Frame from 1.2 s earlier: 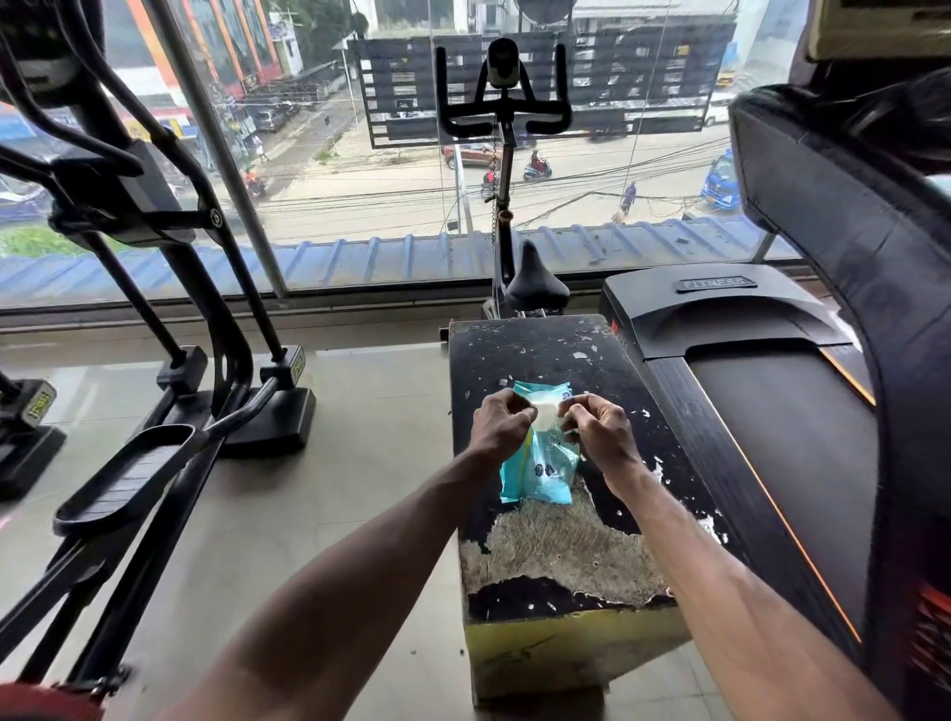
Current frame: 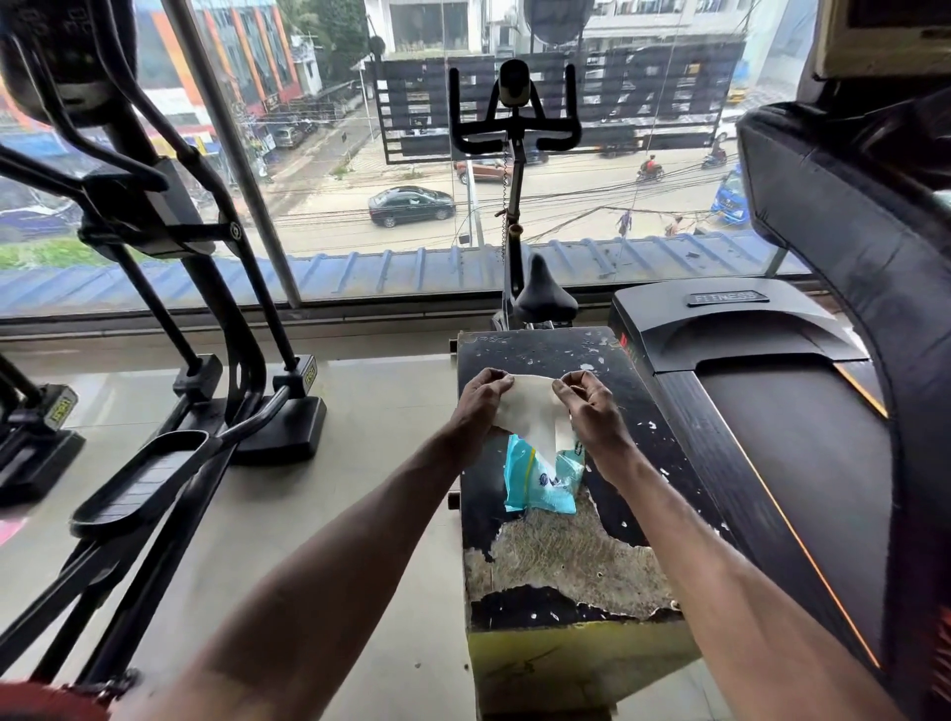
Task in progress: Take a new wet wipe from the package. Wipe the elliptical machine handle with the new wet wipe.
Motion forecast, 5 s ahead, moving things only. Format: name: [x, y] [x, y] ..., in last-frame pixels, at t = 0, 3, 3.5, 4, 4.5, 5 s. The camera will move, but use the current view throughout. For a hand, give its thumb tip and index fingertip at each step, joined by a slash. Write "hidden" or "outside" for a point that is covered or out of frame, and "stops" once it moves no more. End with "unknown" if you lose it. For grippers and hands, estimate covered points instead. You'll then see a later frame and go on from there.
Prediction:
white wet wipe: [532, 410] hidden hidden outside outside outside

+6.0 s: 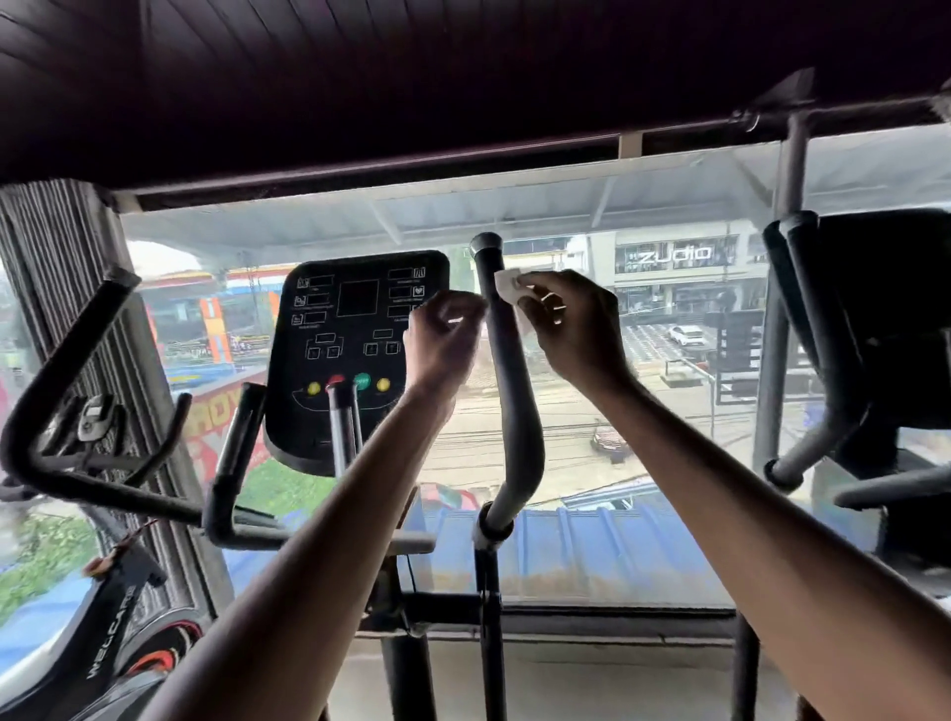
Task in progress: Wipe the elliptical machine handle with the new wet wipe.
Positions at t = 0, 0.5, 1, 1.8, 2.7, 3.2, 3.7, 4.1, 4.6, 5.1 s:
white wet wipe: [510, 285] [482, 244] [473, 247] [471, 248] [469, 267] [476, 263] [471, 268] [482, 283] [475, 302] [475, 304]
left hand: [488, 307]/[491, 306] [500, 282]/[499, 279] [478, 299]/[481, 285] [486, 309]/[489, 293] [485, 324]/[491, 306] [485, 323]/[490, 305] [484, 326]/[490, 307] [486, 324]/[494, 306] [477, 335]/[491, 313] [471, 290]/[488, 285]
right hand: [524, 294]/[523, 281] [496, 251]/[490, 237] [483, 250]/[478, 238] [480, 245]/[476, 246] [474, 265]/[475, 266] [485, 260]/[480, 261] [479, 275]/[480, 280] [479, 280]/[480, 282] [486, 292]/[485, 301] [487, 296]/[485, 303]

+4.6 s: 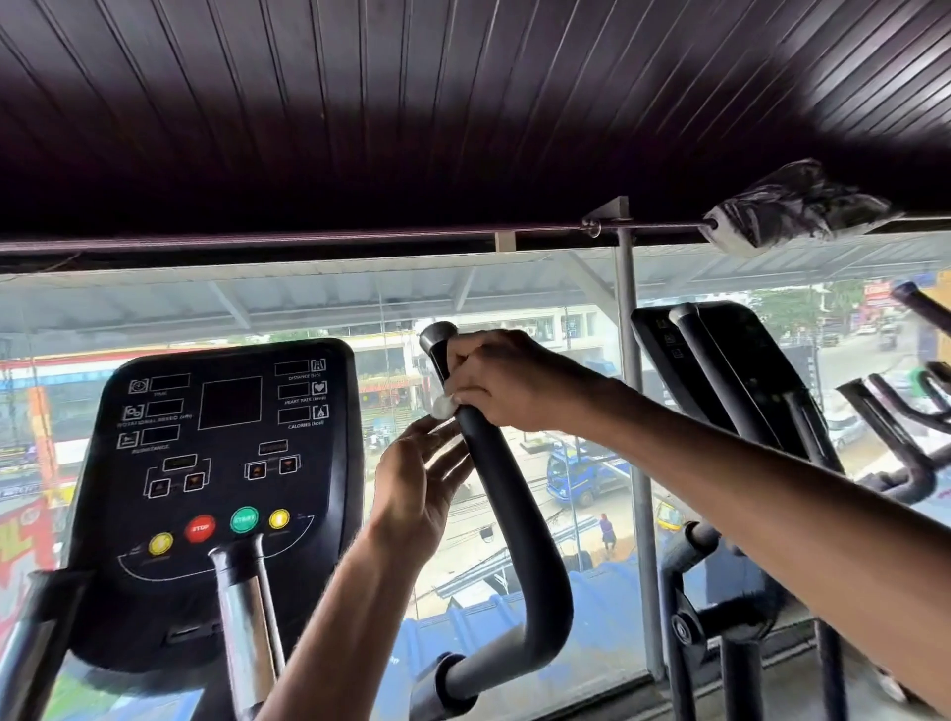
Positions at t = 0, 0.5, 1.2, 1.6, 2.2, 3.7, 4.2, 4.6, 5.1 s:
white wet wipe: [444, 406] [445, 408] [446, 423] [451, 426] [464, 474] [494, 502] [513, 549] [507, 553] [483, 516]
left hand: [442, 445]/[459, 417] [428, 390]/[447, 383] [442, 394]/[460, 381] [447, 391]/[464, 377] [443, 391]/[460, 377] [457, 407]/[465, 390] [460, 406]/[465, 390] [459, 406]/[466, 394] [461, 414]/[473, 402]
right hand: [460, 393]/[455, 404] [461, 397]/[458, 406] [467, 415]/[457, 416] [480, 420]/[478, 431] [480, 455]/[482, 467] [517, 493]/[501, 487] [532, 529]/[510, 534] [530, 539]/[521, 527] [508, 522]/[504, 524]

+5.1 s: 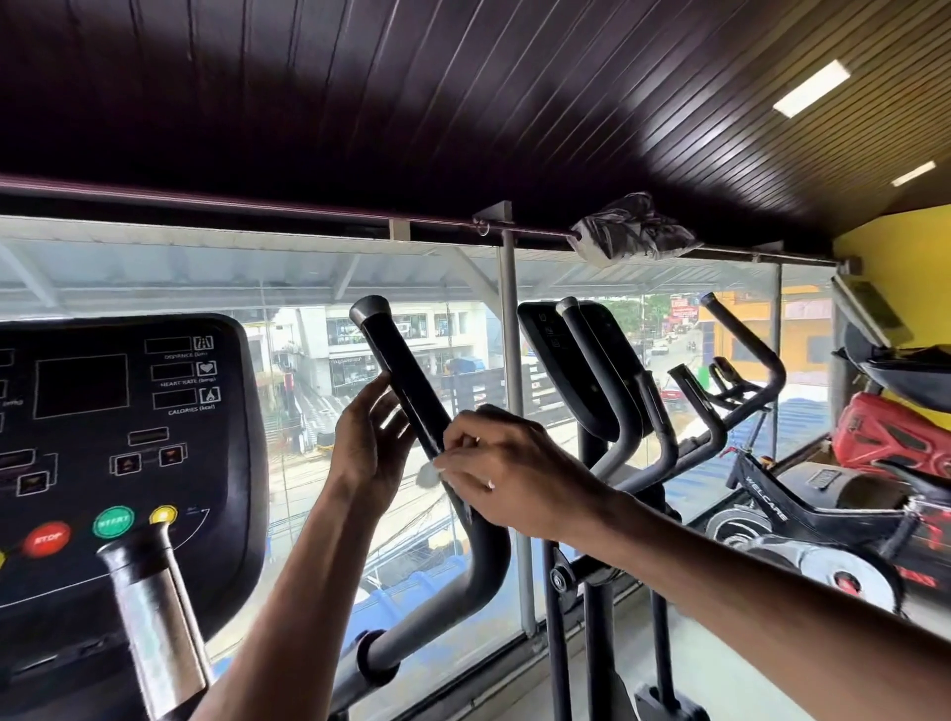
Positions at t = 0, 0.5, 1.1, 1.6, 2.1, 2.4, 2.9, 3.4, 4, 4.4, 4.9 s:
white wet wipe: [429, 474] [477, 540] [479, 572] [477, 595] [412, 639] [416, 644] [375, 673] [380, 676] [448, 625] [473, 611] [473, 499]
left hand: [396, 384]/[407, 373] [395, 382]/[404, 377] [407, 396]/[418, 396] [407, 396]/[420, 397] [408, 402]/[419, 400] [410, 403]/[421, 401] [414, 405]/[423, 406] stops
right hand: [454, 476]/[450, 479] [489, 538]/[481, 540] [506, 572]/[490, 561] [479, 619]/[482, 606] [426, 637]/[428, 640] [431, 635]/[435, 640] [382, 680]/[384, 669] [383, 679]/[387, 671] [462, 618]/[464, 620] [496, 600]/[496, 598] [498, 506]/[487, 481]

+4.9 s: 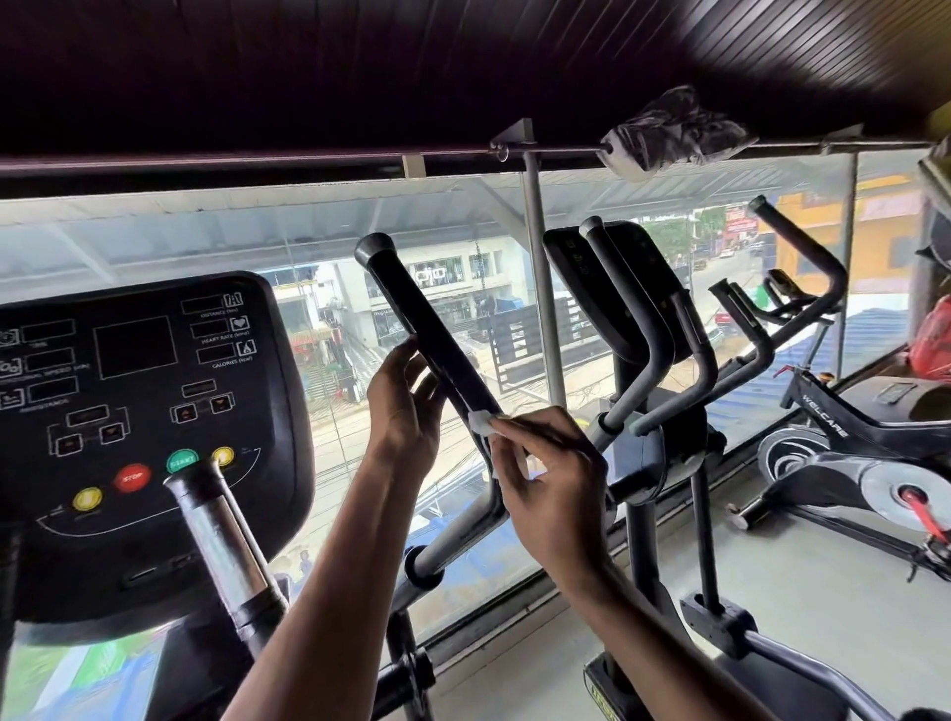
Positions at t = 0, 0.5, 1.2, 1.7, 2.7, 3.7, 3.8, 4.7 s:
white wet wipe: [483, 424] [512, 476] [455, 569] [480, 561] [439, 548] [448, 540] [450, 537] [480, 515]
left hand: [424, 346]/[433, 338] [427, 346]/[433, 342] [447, 374]/[453, 368] [434, 448]/[447, 432] [441, 549]/[468, 522] [471, 537]/[443, 522] [470, 542]/[439, 525] [499, 516]/[470, 509]
right hand: [508, 429]/[495, 405] [529, 496]/[526, 477] [443, 576]/[447, 568] [472, 554]/[473, 563] [446, 546]/[435, 550] [453, 541]/[438, 531] [457, 535]/[442, 525] [493, 522]/[480, 502]

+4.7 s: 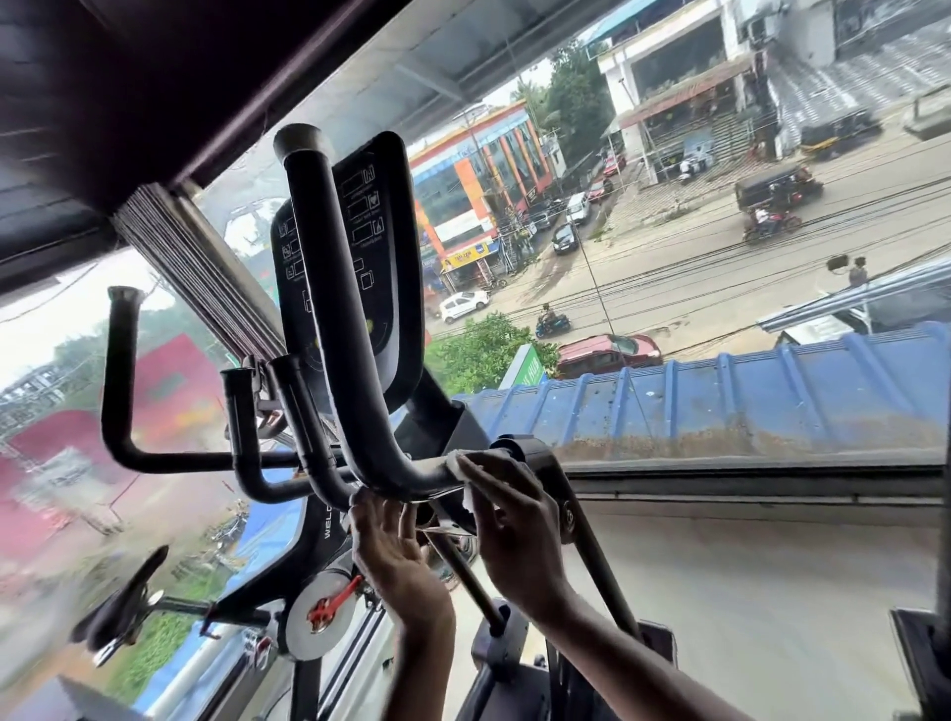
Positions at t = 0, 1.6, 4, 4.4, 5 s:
white wet wipe: [456, 465] hidden hidden hidden [359, 414]

